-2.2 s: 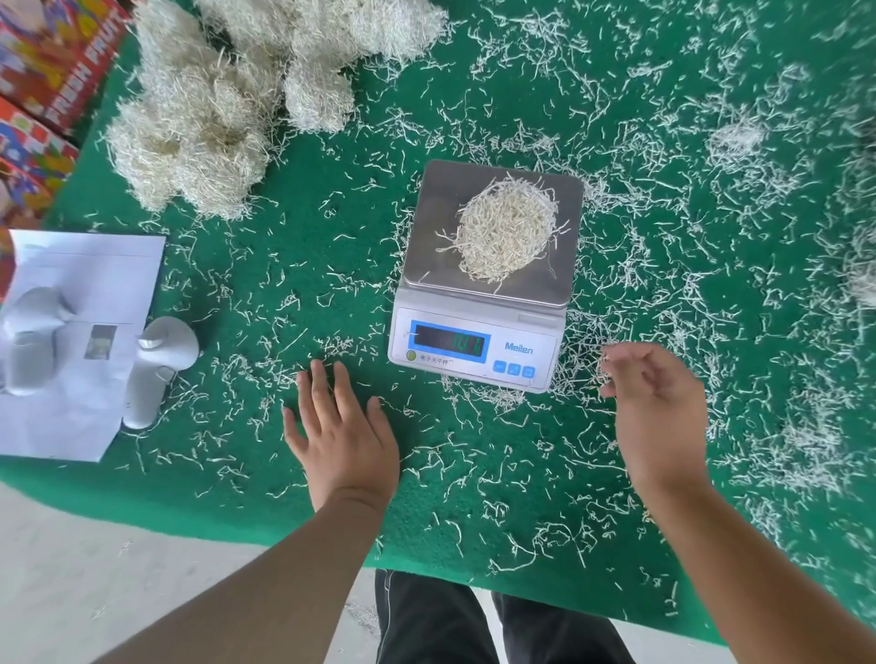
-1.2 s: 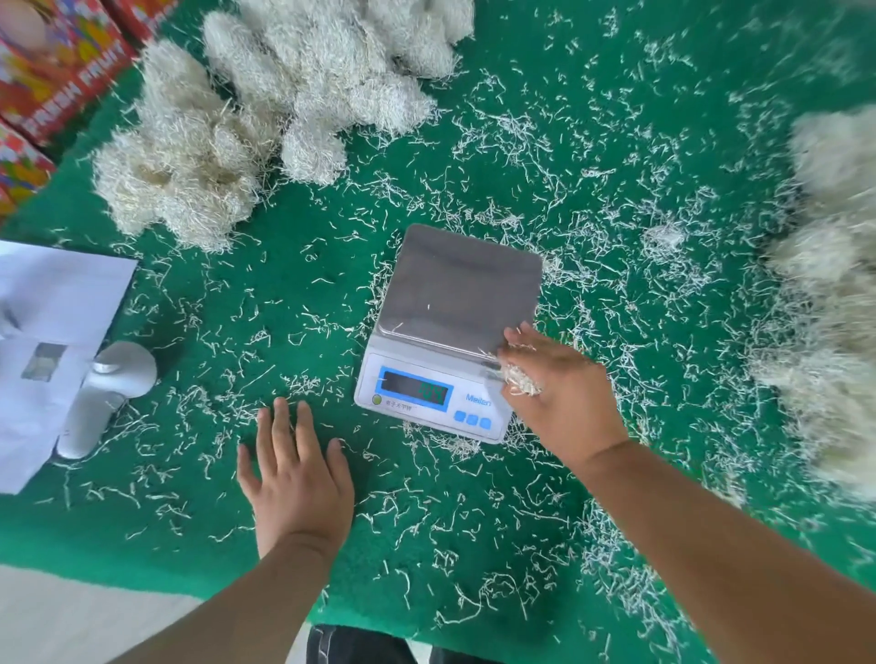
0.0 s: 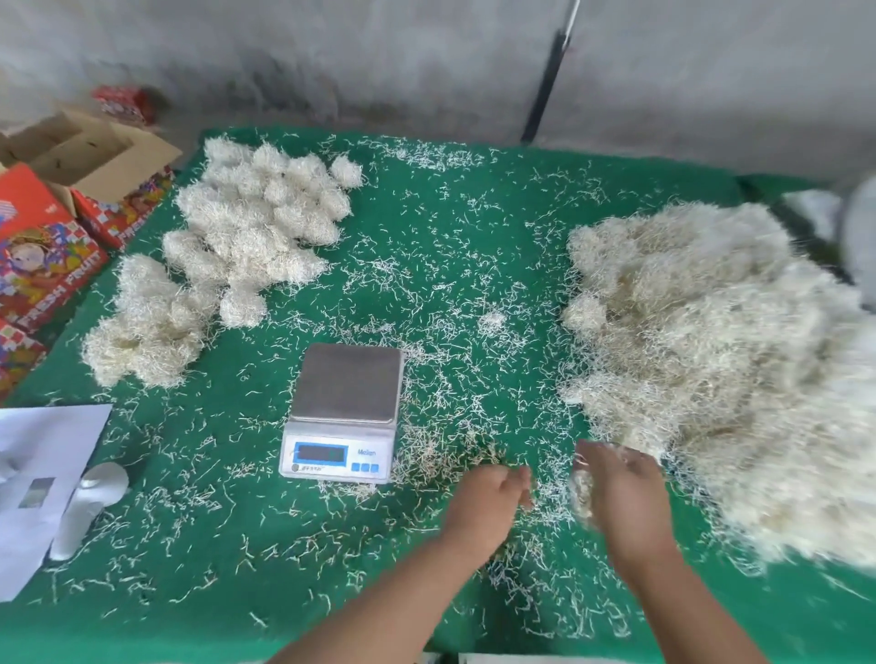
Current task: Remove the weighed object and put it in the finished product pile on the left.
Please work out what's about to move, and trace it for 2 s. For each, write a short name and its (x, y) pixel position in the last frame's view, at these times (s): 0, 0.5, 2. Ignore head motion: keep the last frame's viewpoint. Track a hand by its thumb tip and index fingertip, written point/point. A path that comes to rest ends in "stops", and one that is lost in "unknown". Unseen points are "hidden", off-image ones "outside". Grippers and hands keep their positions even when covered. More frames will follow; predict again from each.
white fiber ball: (587, 489) (530, 406) hidden
left hand: (532, 471)/(530, 502) (519, 358)/(564, 369) (507, 475)/(549, 517)
right hand: (577, 453)/(581, 474) (539, 403)/(507, 351) (529, 543)/(516, 444)

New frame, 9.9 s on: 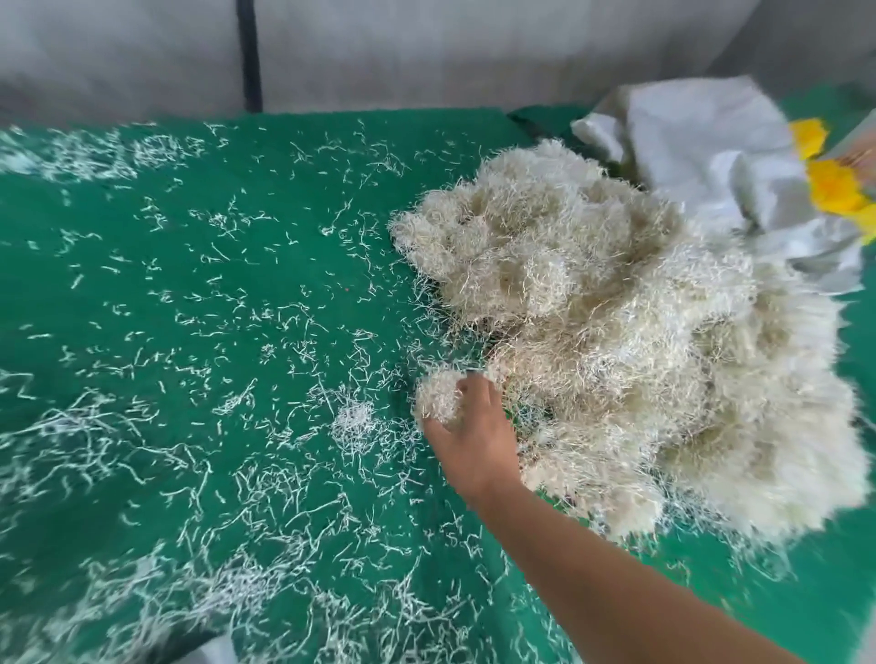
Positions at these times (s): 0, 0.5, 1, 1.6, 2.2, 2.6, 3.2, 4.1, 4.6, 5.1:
clump of white fibers: hidden hidden hidden outside (619, 480) (699, 570) outside outside hidden hidden

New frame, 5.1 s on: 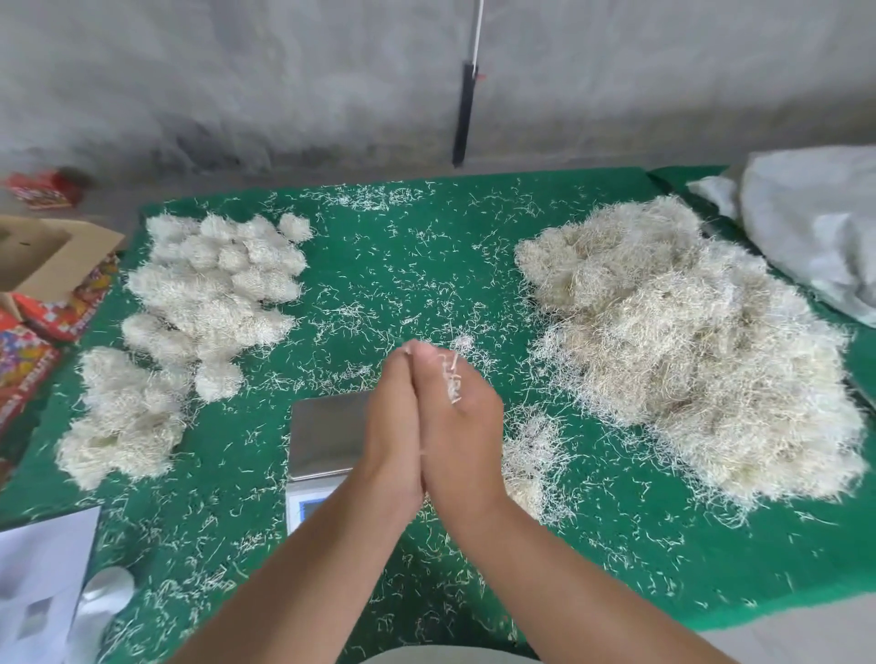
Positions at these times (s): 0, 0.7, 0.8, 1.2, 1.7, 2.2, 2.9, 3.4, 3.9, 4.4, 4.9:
white fiber ball: (445, 383) (409, 288) (382, 266) (421, 261) hidden hidden (428, 316) (419, 324) (422, 299) (425, 271) (394, 271)
left hand: (423, 347)/(452, 370) (420, 236)/(410, 274) (397, 206)/(378, 267) (375, 200)/(416, 129) (428, 258)/(438, 243) (389, 297)/(408, 208) (437, 295)/(434, 275) (413, 275)/(397, 323) (385, 271)/(403, 260) (412, 283)/(420, 222) (396, 292)/(373, 228)
right hand: (423, 346)/(396, 371) (432, 198)/(338, 257) (416, 195)/(333, 241) (435, 162)/(361, 196) (439, 222)/(372, 240) (388, 296)/(357, 293) (427, 268)/(362, 292) (429, 247)/(366, 282) (405, 234)/(354, 264) (398, 204)/(387, 238) (400, 197)/(360, 259)

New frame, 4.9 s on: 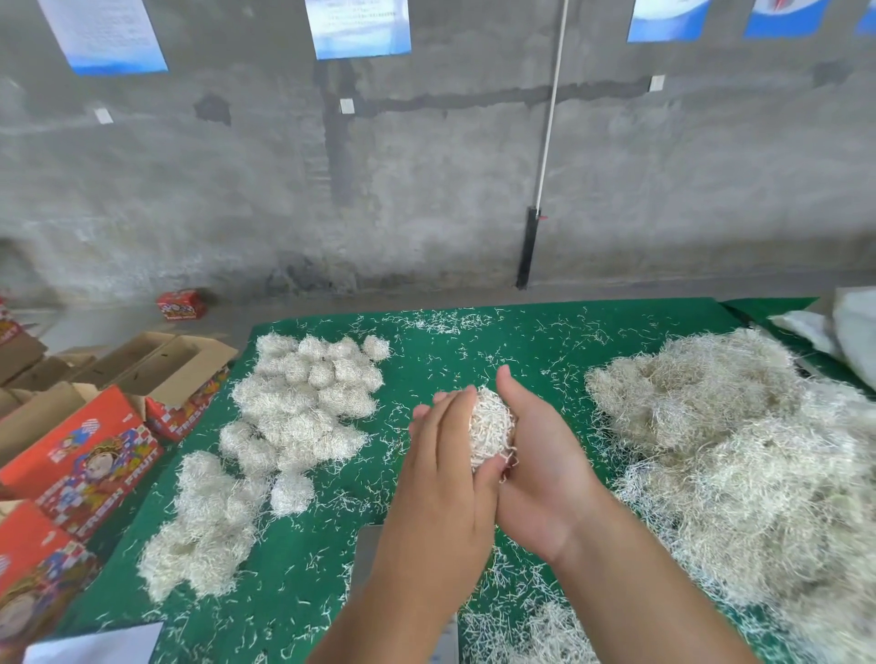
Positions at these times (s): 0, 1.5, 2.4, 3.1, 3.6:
white fiber ball: (487, 427) (371, 538) (393, 558) stops
left hand: (492, 452)/(472, 389) (372, 547)/(350, 521) (309, 631)/(296, 615) outside/(287, 663) outside
right hand: (496, 361)/(450, 405) (521, 658)/(519, 660) outside outside outside

